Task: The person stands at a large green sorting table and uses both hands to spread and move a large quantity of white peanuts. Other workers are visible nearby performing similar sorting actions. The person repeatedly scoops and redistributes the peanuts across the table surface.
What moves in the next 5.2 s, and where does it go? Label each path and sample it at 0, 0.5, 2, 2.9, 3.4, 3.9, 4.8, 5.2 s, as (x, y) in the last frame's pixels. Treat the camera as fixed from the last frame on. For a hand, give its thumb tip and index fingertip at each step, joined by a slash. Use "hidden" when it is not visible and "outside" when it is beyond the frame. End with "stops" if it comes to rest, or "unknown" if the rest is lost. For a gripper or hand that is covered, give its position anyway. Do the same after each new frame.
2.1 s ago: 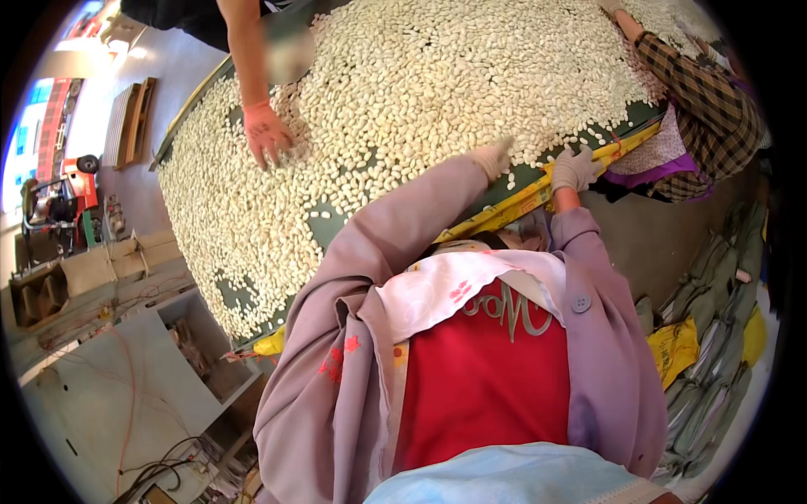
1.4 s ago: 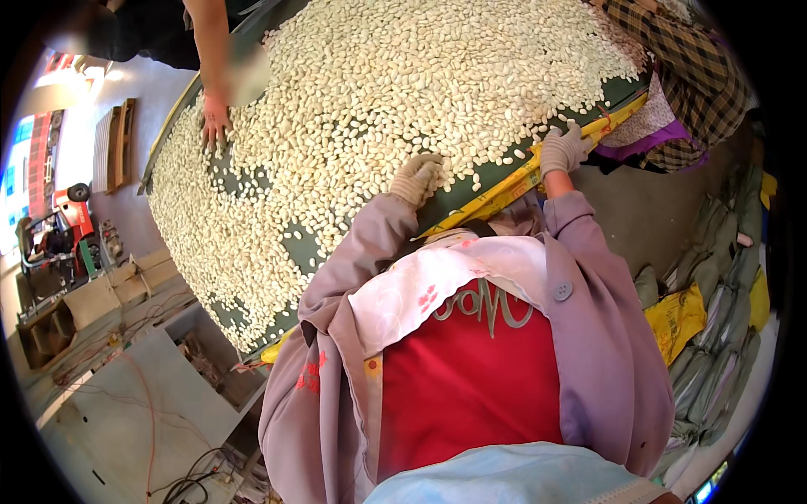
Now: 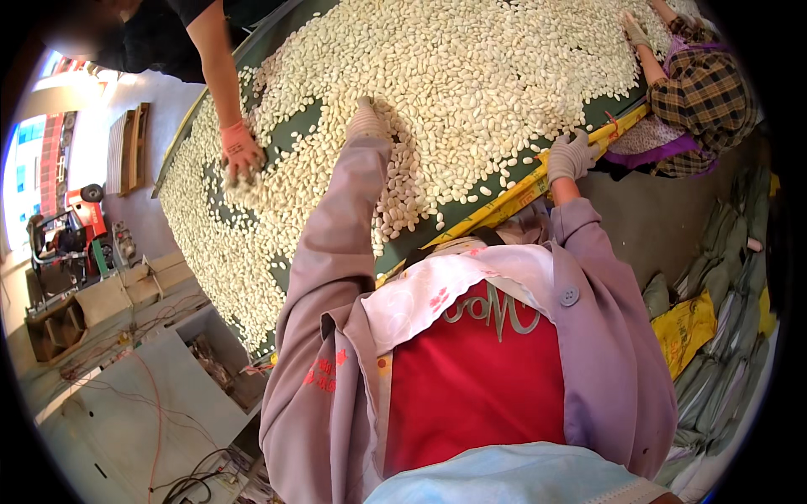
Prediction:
spread of white peanuts: (385, 113) (387, 96) (438, 77) (463, 62) (467, 43) (483, 46) (502, 41) (514, 35)
left hand: (371, 103)/(381, 108) (377, 101)/(379, 109) (404, 107)/(410, 113) (472, 88)/(485, 101) (566, 89)/(565, 87) (426, 60)/(417, 60) (550, 90)/(547, 92) (565, 91)/(563, 96)
right hand: (567, 136)/(577, 133) (574, 128)/(585, 122) (601, 109)/(609, 105) (613, 99)/(619, 96) (618, 93)/(624, 89) (625, 89)/(632, 87) (636, 82)/(641, 80) (640, 79)/(645, 78)

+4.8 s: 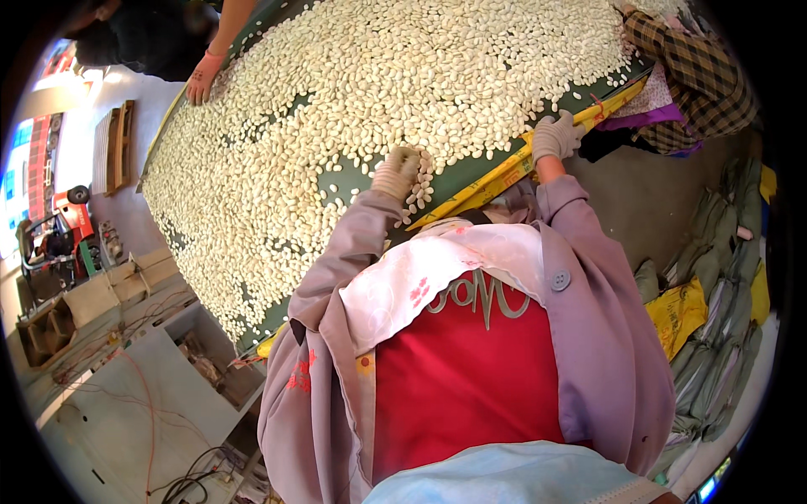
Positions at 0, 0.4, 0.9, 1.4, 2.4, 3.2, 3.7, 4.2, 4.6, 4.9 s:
spread of white peanuts: (366, 107) (387, 93) (406, 87) (424, 72) (431, 66) (457, 48) (488, 25) (498, 26) stops
left hand: (419, 156)/(419, 157) (444, 151)/(445, 155) (465, 143)/(471, 145) (405, 71)/(401, 68) (388, 81)/(401, 86) (431, 55)/(418, 62) (499, 56)/(503, 64) (504, 17)/(499, 21) (490, 38)/(479, 36) (489, 45)/(479, 42)
right hand: (559, 123)/(569, 119) (566, 118)/(577, 115) (577, 112)/(584, 107) (585, 106)/(594, 104) (602, 100)/(609, 96) (615, 93)/(620, 90) (619, 88)/(625, 85) (627, 86)/(633, 83) (631, 82)/(637, 80) (633, 80)/(638, 78)

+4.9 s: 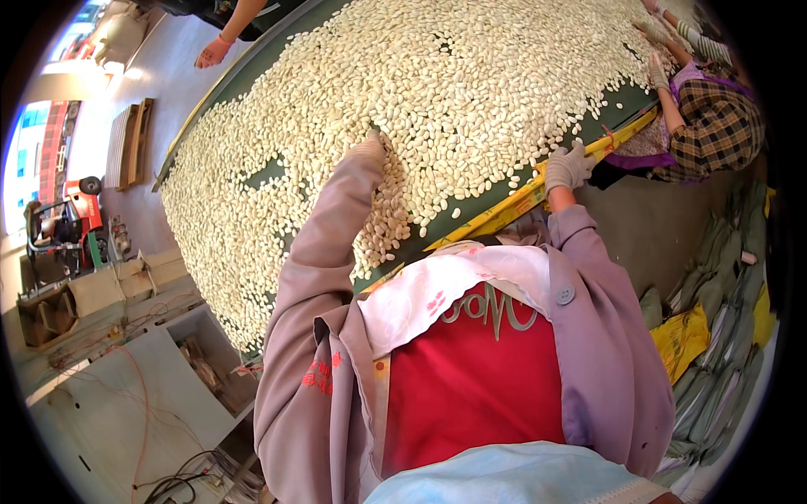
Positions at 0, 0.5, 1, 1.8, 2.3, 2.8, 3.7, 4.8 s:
spread of white peanuts: (385, 113) (409, 99) (421, 83) (419, 88) (449, 88) (423, 108) (466, 79) (462, 84)
left hand: (374, 144)/(369, 139) (381, 115)/(384, 125) (431, 87)/(424, 86) (512, 98)/(515, 99) (389, 140)/(386, 138) (391, 228)/(384, 217) (424, 206)/(411, 199) (470, 181)/(458, 172)
right hand: (565, 149)/(576, 143) (577, 143)/(585, 138) (585, 139)/(595, 133) (598, 130)/(606, 125) (609, 125)/(615, 120) (582, 61)/(595, 55) (538, 130)/(542, 107) (485, 63)/(472, 49)

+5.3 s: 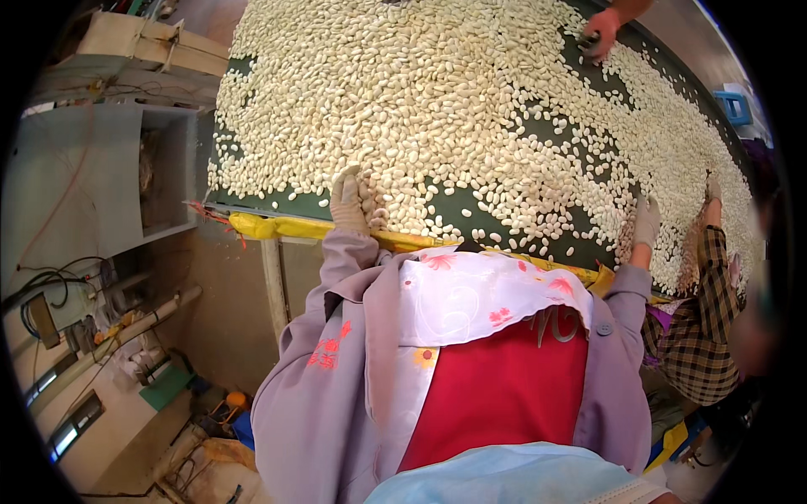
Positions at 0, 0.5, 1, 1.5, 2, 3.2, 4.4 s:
spread of white peanuts: (441, 113) (461, 118) (469, 115) (510, 119) (509, 125) (569, 134) (628, 138)
left hand: (355, 175)/(359, 169) (400, 174)/(412, 175) (401, 165)/(413, 165) (388, 79)/(374, 79) (400, 101)/(382, 96) (481, 109)/(468, 109) (610, 183)/(612, 195)
right hand: (638, 193)/(647, 191) (580, 156)/(574, 139) (568, 239)/(567, 233) (567, 203)/(554, 196) (580, 212)/(566, 207) (613, 222)/(600, 217) (614, 182)/(608, 185)

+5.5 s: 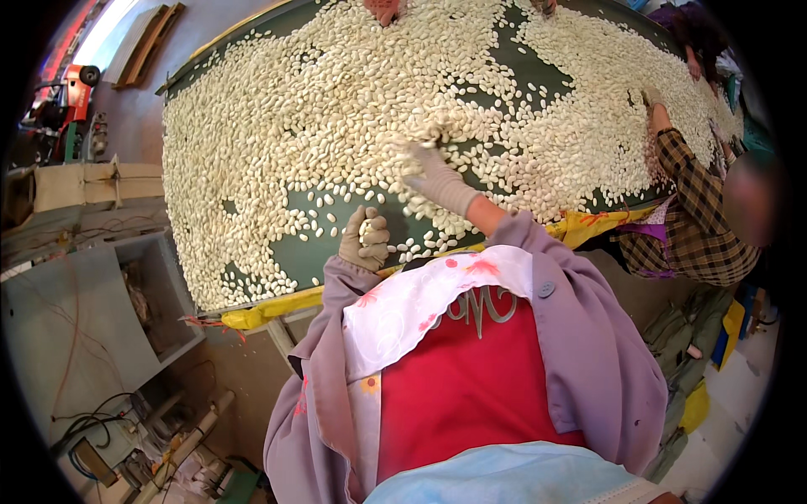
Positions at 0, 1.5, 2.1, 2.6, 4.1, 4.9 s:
spread of white peanuts: (391, 120) (432, 112) (466, 122) (483, 131) (560, 108) (552, 111)
handful of white peanuts: (367, 233) (406, 223) (446, 210) (458, 212) (512, 190) (547, 182)
left hand: (357, 210)/(366, 213) (393, 197)/(408, 198) (438, 189)/(445, 194) (449, 186)/(457, 190) (501, 166)/(518, 170) (538, 160)/(549, 167)
right hand: (405, 176)/(415, 141) (399, 147)/(401, 146) (584, 145)/(593, 138) (516, 116)/(517, 109) (594, 145)/(591, 137) (596, 133)/(595, 131)

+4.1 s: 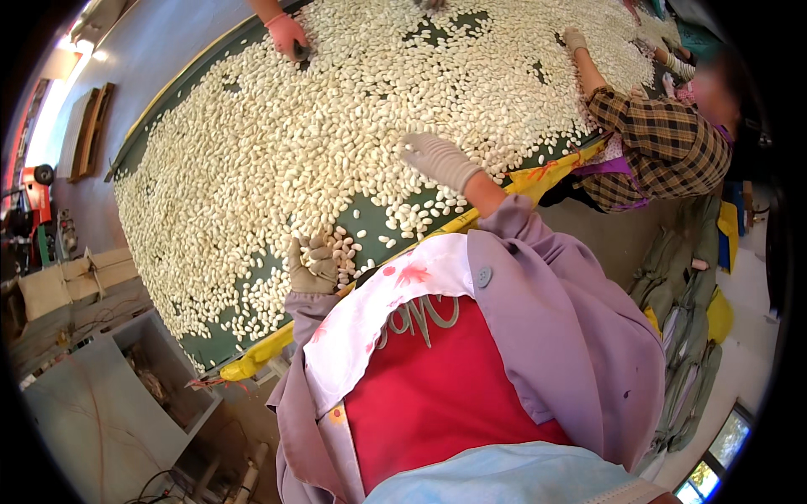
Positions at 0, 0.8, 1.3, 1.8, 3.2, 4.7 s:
spread of white peanuts: (353, 132) (377, 125) (396, 103) (411, 97) (432, 100) (473, 75)
handful of white peanuts: (306, 257) (348, 230) (384, 212) (395, 204) (446, 174) (464, 154)
left hand: (291, 238)/(304, 236) (331, 210)/(344, 214) (370, 190)/(387, 190) (383, 181)/(395, 182) (425, 155)/(450, 151) (444, 139)/(454, 136)
right hand: (404, 156)/(410, 143) (439, 123)/(441, 120) (419, 140)/(418, 138) (503, 97)/(507, 95) (518, 88)/(518, 80) (525, 77)/(518, 76)

